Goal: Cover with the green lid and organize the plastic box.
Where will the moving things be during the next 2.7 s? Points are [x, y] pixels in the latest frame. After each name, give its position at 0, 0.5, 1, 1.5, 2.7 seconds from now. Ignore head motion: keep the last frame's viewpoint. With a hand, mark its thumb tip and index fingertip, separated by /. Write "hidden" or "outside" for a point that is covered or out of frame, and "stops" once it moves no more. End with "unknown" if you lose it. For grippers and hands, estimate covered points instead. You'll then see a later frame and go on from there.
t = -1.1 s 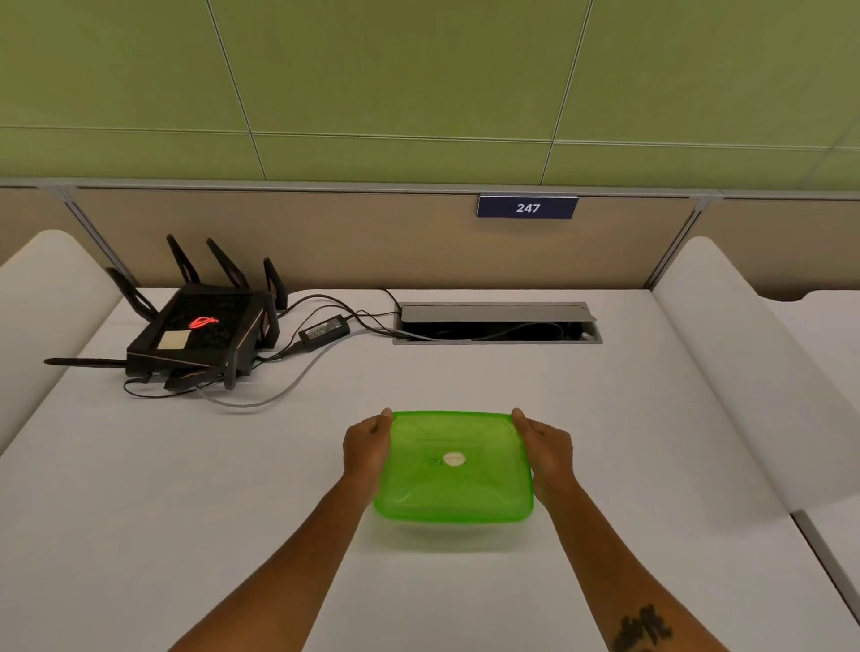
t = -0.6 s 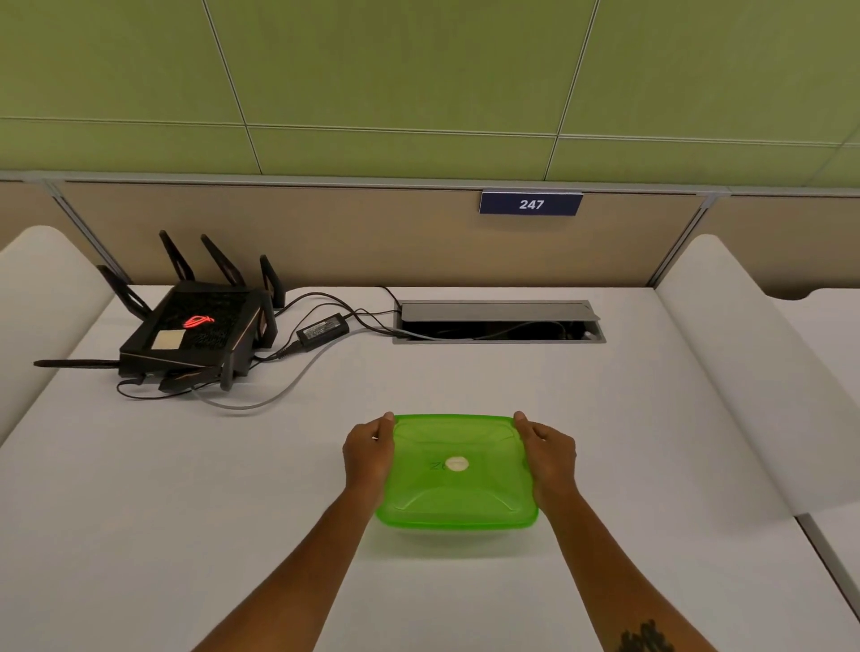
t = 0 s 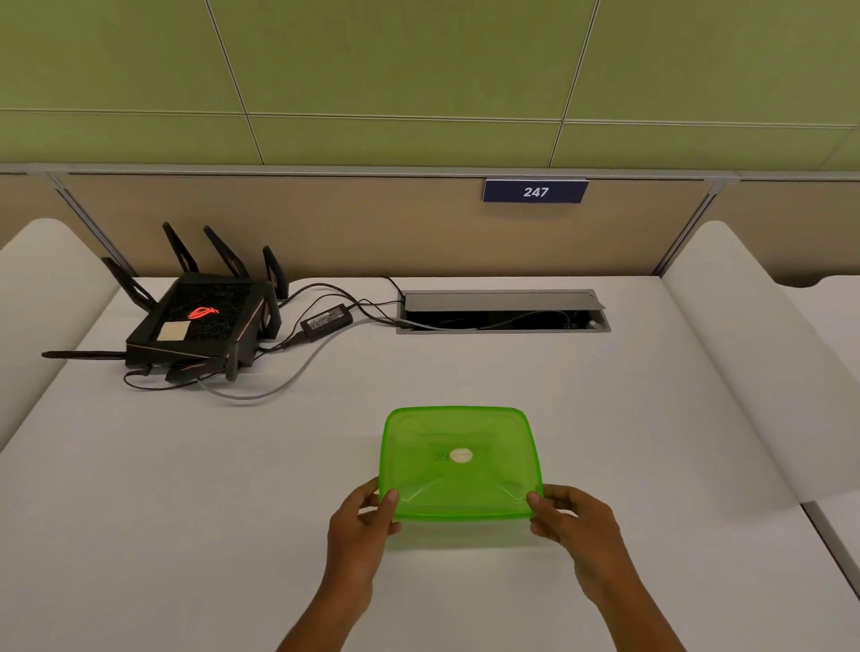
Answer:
plastic box with green lid: [461, 467] [461, 468] [463, 469] [462, 465] [449, 353]
left hand: [391, 495]/[387, 482] [390, 499]/[387, 482] [389, 497]/[387, 479] [387, 491]/[387, 476] [392, 371]/[397, 364]
right hand: [530, 503]/[537, 496] [529, 504]/[537, 501] [529, 505]/[538, 501] [527, 498]/[536, 495] [503, 375]/[510, 379]

